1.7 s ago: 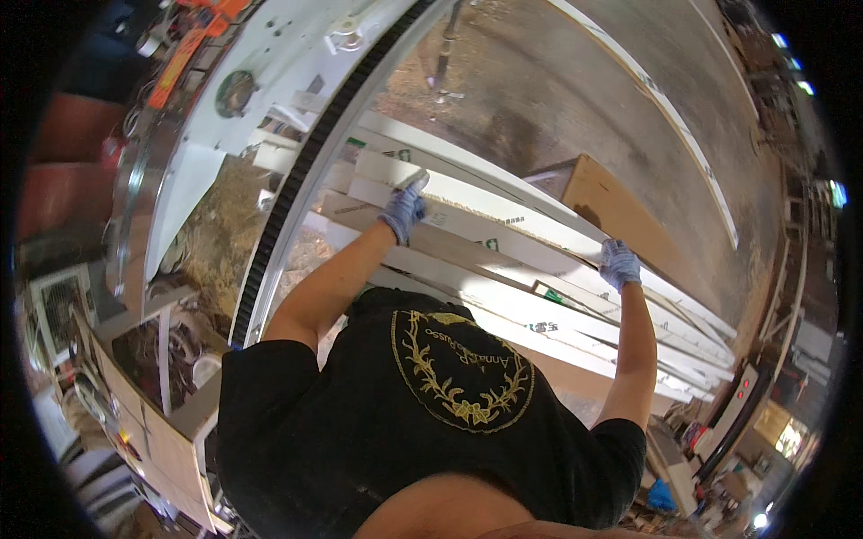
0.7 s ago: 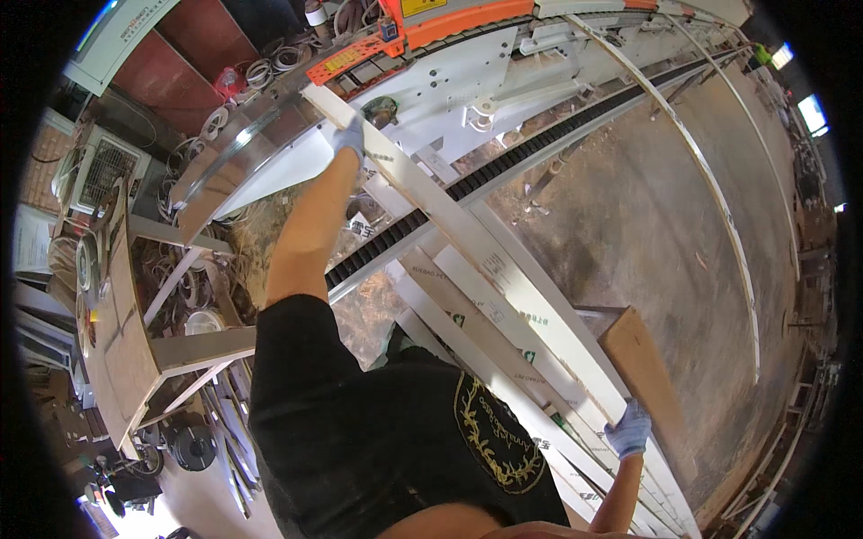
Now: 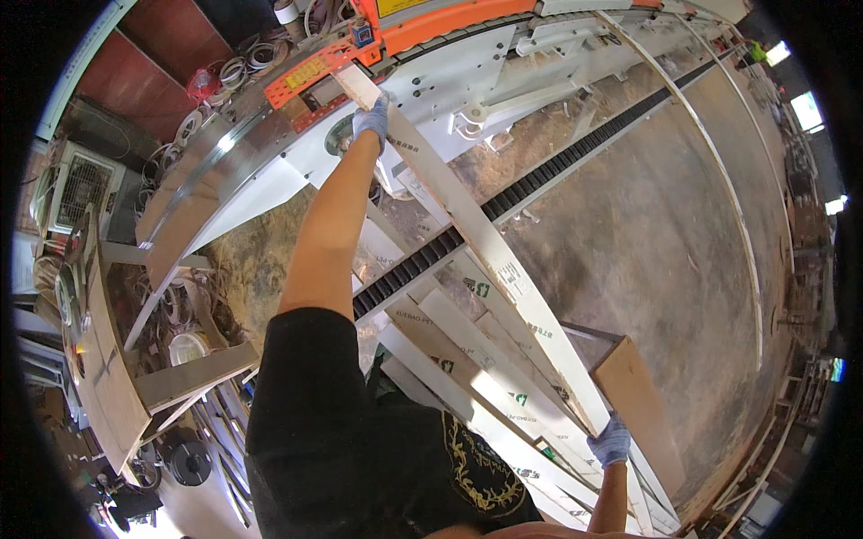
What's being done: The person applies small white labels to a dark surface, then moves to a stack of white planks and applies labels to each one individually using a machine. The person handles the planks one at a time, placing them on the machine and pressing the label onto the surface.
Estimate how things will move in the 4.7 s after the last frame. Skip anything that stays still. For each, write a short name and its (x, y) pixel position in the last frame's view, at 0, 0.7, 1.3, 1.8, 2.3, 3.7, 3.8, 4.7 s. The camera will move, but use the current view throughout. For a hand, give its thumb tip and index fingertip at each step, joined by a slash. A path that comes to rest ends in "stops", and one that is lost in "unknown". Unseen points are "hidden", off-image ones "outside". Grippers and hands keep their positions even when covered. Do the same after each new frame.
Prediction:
long white plank: (510, 276) (526, 245) (572, 229) (682, 290) (706, 171) stops
long white printed plank: hidden hidden hidden hidden hidden (511, 339) (513, 335) (518, 241)
left hand: (384, 94)/(375, 106) (407, 72)/(393, 85) (463, 57)/(447, 69) (586, 160)/(569, 145) (560, 370)/(567, 348) (360, 143)/(350, 143) (361, 136)/(353, 136) (400, 79)/(388, 87)
right hand: (591, 437)/(614, 412) (614, 402)/(631, 381) (648, 371)/(662, 350) (708, 332)/(710, 317) (648, 393)/(656, 380) (592, 472)/(617, 449) (593, 471)/(619, 447) (607, 414)/(632, 384)

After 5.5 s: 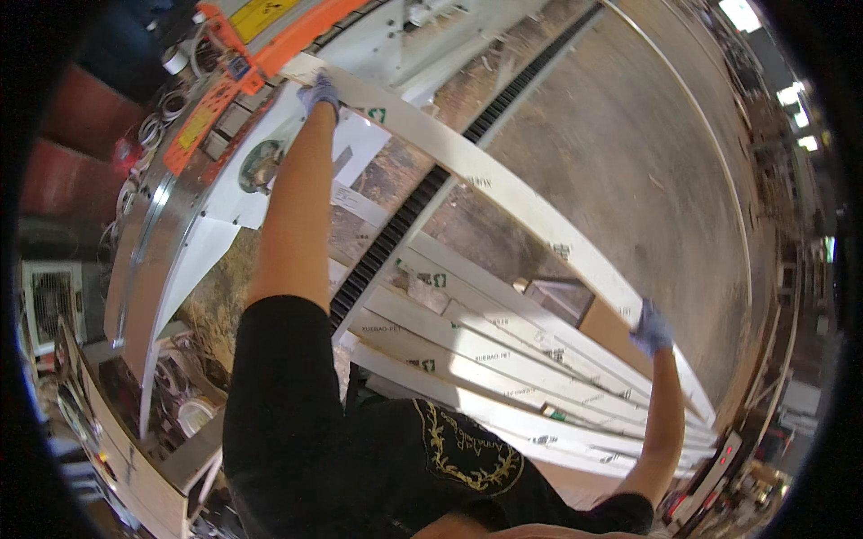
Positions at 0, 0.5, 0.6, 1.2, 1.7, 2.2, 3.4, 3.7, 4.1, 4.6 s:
long white printed plank: (519, 202) (660, 354) stops
long plain white plank: hidden hidden hidden outside outside (345, 487) (191, 297) (197, 246) (344, 180) (779, 337)
left hand: (326, 70)/(313, 84) (433, 391)/(431, 369) (415, 409)/(415, 383) (453, 448)/(446, 430) (226, 257)/(216, 255) (257, 147)/(261, 151) (265, 115)/(259, 128) (262, 101)/(263, 113) (304, 70)/(297, 85) (579, 222)/(576, 189)
right hand: (636, 328)/(647, 295) (533, 402)/(542, 386) (501, 436)/(507, 418) (524, 481)/(541, 464) (566, 474)/(585, 454) (571, 444)/(593, 423) (582, 403)/(602, 377) (586, 384)/(603, 360) (619, 354)/(632, 327) (716, 301)/(718, 287)

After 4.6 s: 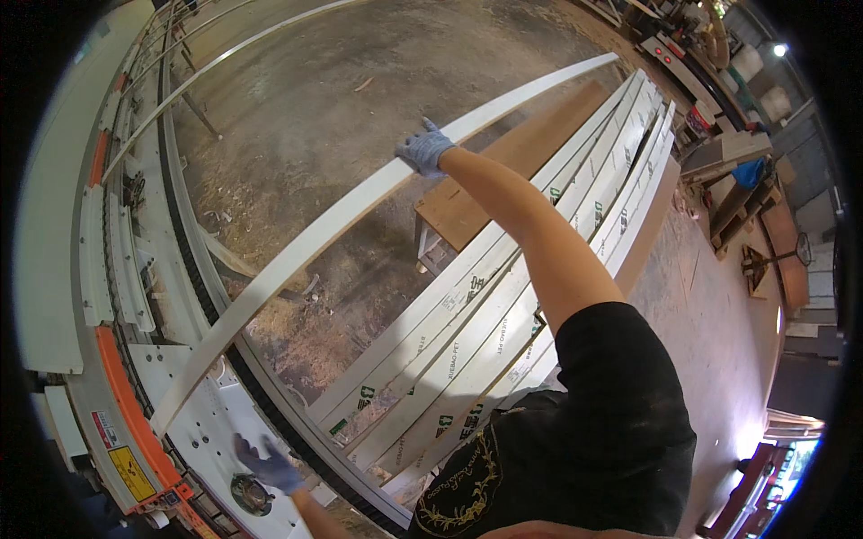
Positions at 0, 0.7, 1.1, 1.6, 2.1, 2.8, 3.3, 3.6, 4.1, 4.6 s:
pair of narrow white planks with green label: hidden (597, 312) (597, 312) (583, 354) (544, 430) (504, 483) outside outside outside outside
left hand: (259, 440)/(238, 437) (465, 459)/(449, 449) (495, 444)/(479, 435) (493, 442)/(478, 436) (459, 498)/(452, 498) (437, 532)/(435, 529) outside outside outside outside
right hand: (416, 162)/(401, 152) (552, 340)/(538, 325) (589, 328)/(580, 314) (533, 401)/(522, 392) (495, 454)/(492, 445) (497, 506)/(476, 489) outside outside outside/(435, 534) outside

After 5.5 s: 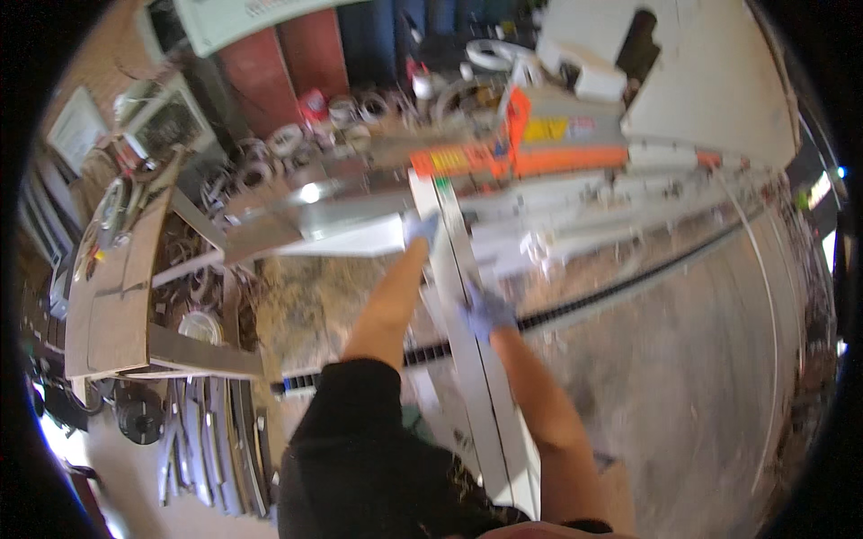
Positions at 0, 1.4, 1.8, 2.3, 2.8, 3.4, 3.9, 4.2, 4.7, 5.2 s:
pair of narrow white planks with green label: (472, 337) (502, 316) (516, 303) (534, 290) (551, 278) (563, 276) (574, 271) (579, 271) (615, 279) (743, 311)
left hand: (437, 215)/(416, 216) (468, 202)/(456, 204) (482, 198)/(477, 200) (498, 192)/(497, 195) (518, 186)/(511, 188) (528, 182)/(521, 188) (536, 183)/(530, 184) (537, 181)/(535, 185) (573, 177)/(576, 175) (554, 392)/(562, 380)
right hand: (460, 303)/(473, 275) (487, 253)/(490, 240) (505, 245)/(506, 235) (525, 237)/(526, 226) (543, 229)/(543, 218) (557, 227)/(557, 222) (564, 224)/(562, 216) (572, 224)/(569, 215) (605, 226)/(603, 216) (576, 464)/(585, 456)

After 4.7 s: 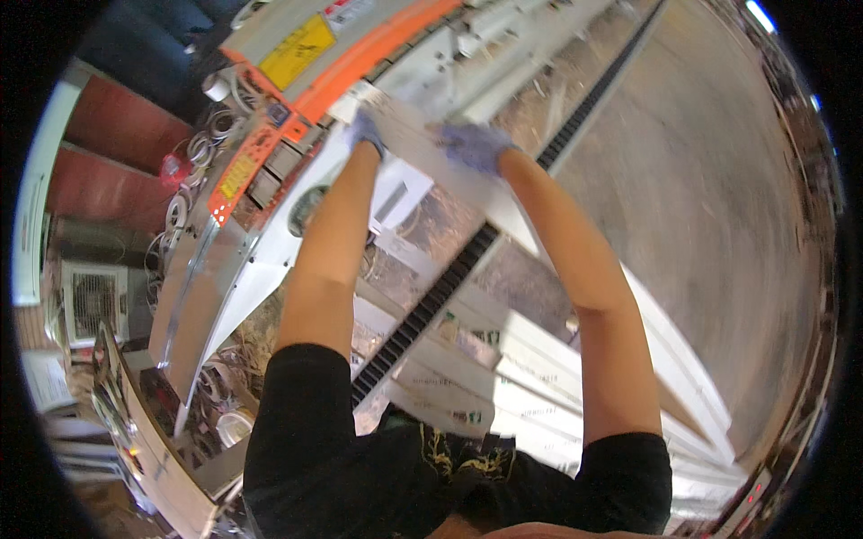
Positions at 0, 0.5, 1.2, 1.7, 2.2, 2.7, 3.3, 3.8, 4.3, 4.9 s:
pair of narrow white planks with green label: (519, 216) (752, 146) stops
white XUEBAO-PET plank: hidden (566, 441) (636, 509) (662, 522) outside outside outside outside outside outside
left hand: (361, 98)/(367, 91) (493, 431)/(497, 413) (554, 495)/(555, 486) (580, 510)/(587, 485) outside/(636, 522) outside (373, 517)/(330, 497) (275, 390)/(233, 385) (288, 274)/(244, 279) (291, 246)/(249, 249)
right hand: (438, 155)/(432, 134) (579, 455)/(589, 442) (667, 504)/(657, 504) (662, 510)/(667, 510) outside/(668, 531) (680, 532)/(678, 523) (625, 534)/(621, 526) (607, 536)/(600, 526) (627, 506)/(617, 499) (629, 491)/(618, 491)

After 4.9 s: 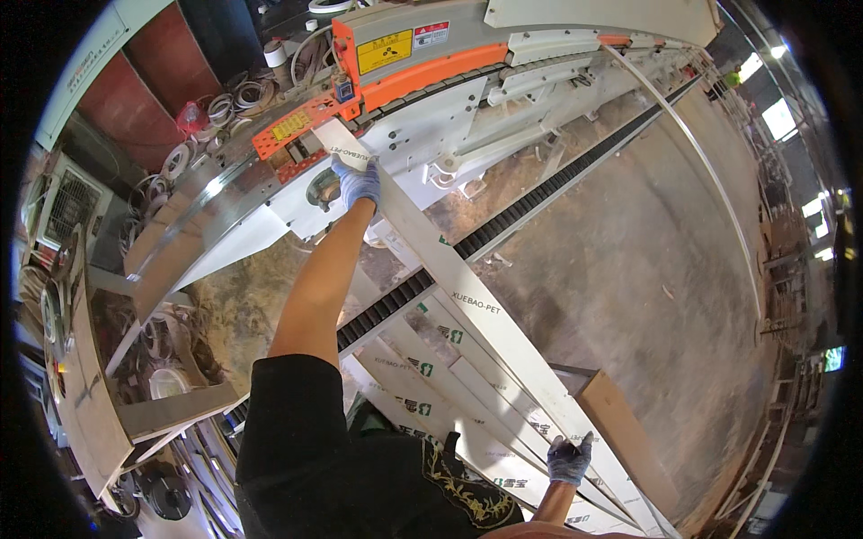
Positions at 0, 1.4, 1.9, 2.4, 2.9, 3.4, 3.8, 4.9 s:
white XUEBAO-PET plank: (479, 307) (711, 352) (769, 396) (696, 487) (696, 487) (696, 487) (696, 487) hidden
wide white plank with green logos: (579, 463) (579, 463) (579, 463) (579, 463) (529, 483) (503, 476) (519, 483) (439, 423)
left hand: (373, 162)/(335, 154) (489, 138)/(504, 141) (615, 199)/(597, 193) (535, 426)/(557, 404) (479, 449)/(492, 425) (422, 414)/(410, 386) (437, 436)/(437, 413) (319, 297)/(298, 292)
right hand: (592, 433)/(582, 433) (690, 360)/(683, 365) (706, 355)/(701, 360) (616, 435)/(626, 417) (537, 499)/(559, 476) (526, 487)/(539, 477) (556, 504)/(571, 498) (565, 535)/(565, 538)

